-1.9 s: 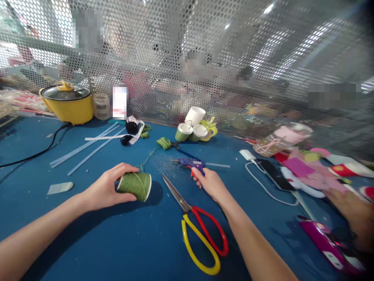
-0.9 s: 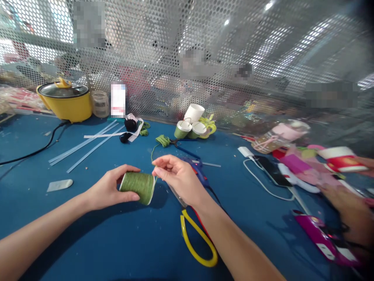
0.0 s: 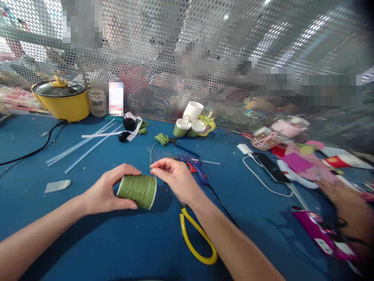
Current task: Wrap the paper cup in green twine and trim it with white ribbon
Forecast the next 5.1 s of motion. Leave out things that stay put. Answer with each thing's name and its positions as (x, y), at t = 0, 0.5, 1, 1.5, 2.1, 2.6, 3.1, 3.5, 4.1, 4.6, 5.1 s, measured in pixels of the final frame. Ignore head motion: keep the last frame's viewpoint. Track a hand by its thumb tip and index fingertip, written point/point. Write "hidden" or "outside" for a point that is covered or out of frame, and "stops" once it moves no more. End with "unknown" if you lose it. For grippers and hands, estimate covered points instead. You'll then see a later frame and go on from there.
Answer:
paper cup wrapped in green twine: (138, 190) (138, 190) (137, 190) (136, 183) (139, 181) (149, 184) (148, 202) (149, 205) (146, 195) (144, 192) (136, 185)
blue hot glue gun: (193, 165) (193, 165) (193, 165) (193, 165) (193, 165) (193, 165) (193, 165) (193, 165) (193, 165) (189, 158) (184, 188)
green twine: (151, 162) (151, 162) (150, 162) (150, 159) (152, 157) (158, 167) (159, 170) (150, 174) (152, 162) stops
left hand: (136, 205)/(140, 175) (136, 206)/(140, 174) (137, 205)/(140, 173) (137, 197)/(137, 169) (143, 196)/(141, 167) (153, 195)/(151, 171) (150, 209)/(148, 185) (150, 217)/(147, 193) (150, 207)/(152, 180) (147, 204)/(147, 177) (139, 193)/(140, 174)
right hand: (151, 170)/(151, 168) (151, 171)/(151, 168) (150, 171)/(151, 169) (155, 167)/(150, 167) (145, 188)/(150, 191) (161, 177)/(163, 181) (169, 171)/(155, 171) (155, 157)/(144, 170) (190, 159)/(190, 164) (193, 172)/(194, 162) (175, 199)/(180, 209)

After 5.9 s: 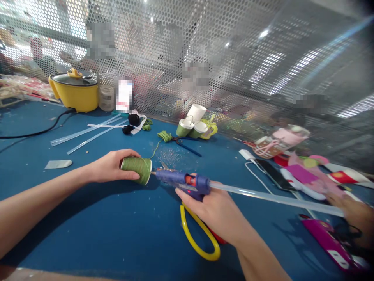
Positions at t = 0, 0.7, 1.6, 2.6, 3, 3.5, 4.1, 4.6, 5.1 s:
paper cup wrapped in green twine: (137, 169) (137, 172) (137, 173) (137, 173) (137, 174) (136, 166) (140, 169) (141, 168) (144, 179)
blue hot glue gun: (186, 182) (187, 179) (187, 178) (187, 177) (184, 174) (196, 156) (198, 162) (198, 167) (198, 167)
green twine: (156, 150) (156, 150) (156, 150) (156, 150) (156, 150) (156, 150) (156, 150) (154, 155) (164, 160)
left hand: (140, 176)/(141, 160) (137, 181)/(141, 161) (137, 182)/(142, 162) (136, 184)/(142, 162) (136, 184)/(143, 163) (137, 176)/(141, 155) (140, 180)/(146, 158) (141, 180)/(149, 153) (143, 189)/(148, 165)
right hand: (178, 187)/(181, 193) (183, 186)/(178, 190) (183, 185)/(179, 190) (180, 184)/(187, 198) (179, 180)/(177, 186) (191, 161)/(192, 165) (175, 160)/(177, 164) (151, 162)/(154, 166) (162, 160)/(161, 155)

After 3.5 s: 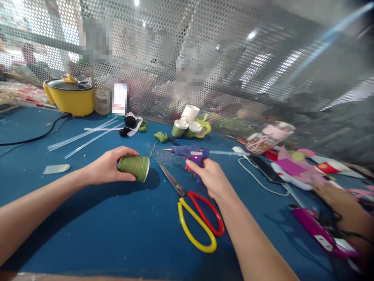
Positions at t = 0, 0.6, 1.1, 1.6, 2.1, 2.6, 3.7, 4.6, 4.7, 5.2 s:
paper cup wrapped in green twine: (134, 167) (137, 169) (139, 169) (141, 179) (142, 181) (142, 180) (142, 170) (138, 168) (139, 171) (140, 178)
blue hot glue gun: (191, 155) (193, 160) (194, 167) stops
green twine: (153, 148) (153, 148) (150, 156) (161, 160) (161, 161) (161, 157) (163, 154) (158, 155) (158, 153) (151, 160)
left hand: (135, 177)/(138, 156) (138, 180)/(143, 158) (139, 180)/(145, 154) (141, 189)/(146, 165) (141, 193)/(148, 167) (141, 193)/(149, 167) (143, 185)/(144, 159) (143, 180)/(143, 156) (143, 183)/(144, 158) (145, 190)/(145, 167)
right hand: (186, 160)/(187, 164) (171, 159)/(173, 163) (148, 162)/(151, 166) (158, 159)/(157, 155) (158, 161)/(157, 157) (157, 165)/(157, 160) (163, 155)/(162, 155) (164, 154)/(159, 160) (165, 153)/(155, 156) (163, 155)/(150, 158)

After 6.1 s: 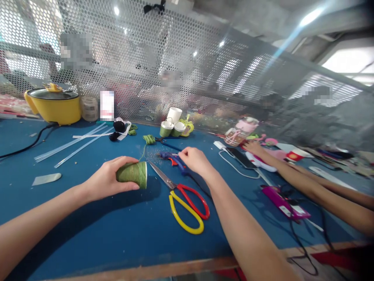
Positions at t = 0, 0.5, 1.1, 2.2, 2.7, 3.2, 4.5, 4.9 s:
blue hot glue gun: (175, 159) (172, 149) (168, 167) (167, 169) (170, 167) stops
left hand: (138, 185)/(137, 163) (135, 183)/(135, 163) (133, 174)/(131, 162) (133, 177)/(132, 162) (132, 179)/(132, 162) (132, 180)/(132, 162) (132, 186)/(135, 165) (131, 187)/(135, 166)
right hand: (179, 154)/(179, 158) (173, 162)/(173, 157) (166, 178)/(171, 186) (167, 179)/(169, 183) (169, 176)/(169, 180) (168, 177)/(167, 179) (168, 175)/(170, 182) (168, 175)/(170, 181)

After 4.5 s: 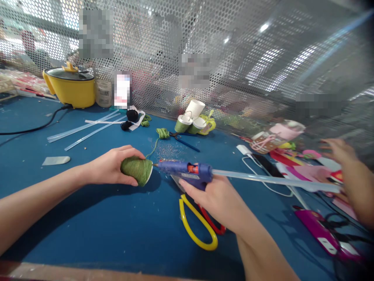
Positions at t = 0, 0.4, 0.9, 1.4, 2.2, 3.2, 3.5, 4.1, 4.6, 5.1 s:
blue hot glue gun: (188, 171) (188, 170) (189, 172) (188, 175) (188, 173) (188, 177) (186, 180) (185, 182) (188, 172) (183, 167)
right hand: (182, 178)/(183, 186) (182, 178)/(183, 184) (183, 180)/(181, 185) (183, 184)/(181, 188) (182, 182)/(180, 182) (182, 184)/(180, 182) (181, 187)/(180, 187) (181, 188)/(183, 192) (181, 181)/(181, 184) (179, 175)/(179, 182)

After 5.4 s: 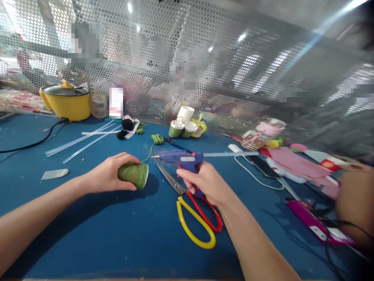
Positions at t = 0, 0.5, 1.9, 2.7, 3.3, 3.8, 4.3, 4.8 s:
paper cup wrapped in green twine: (134, 175) (133, 168) (139, 186) (139, 184) (138, 181) (137, 167) (137, 169) (141, 182)
blue hot glue gun: (184, 160) (183, 157) hidden (190, 165) stops
green twine: (151, 152) (151, 152) (161, 156) (156, 159) (152, 160) (154, 155) (152, 150) (155, 157)
left hand: (136, 186)/(140, 165) (137, 179)/(139, 159) (142, 198)/(146, 175) (141, 201)/(149, 173) (141, 195)/(148, 170) (141, 179)/(141, 153) (142, 180)/(143, 155) (144, 197)/(149, 164)
right hand: (176, 169)/(183, 178) (181, 159)/(186, 168) (161, 149)/(162, 154) (155, 158)/(156, 163) (149, 162)/(154, 168) (153, 159)/(153, 168) (145, 181)/(151, 184) (161, 150)/(150, 158)

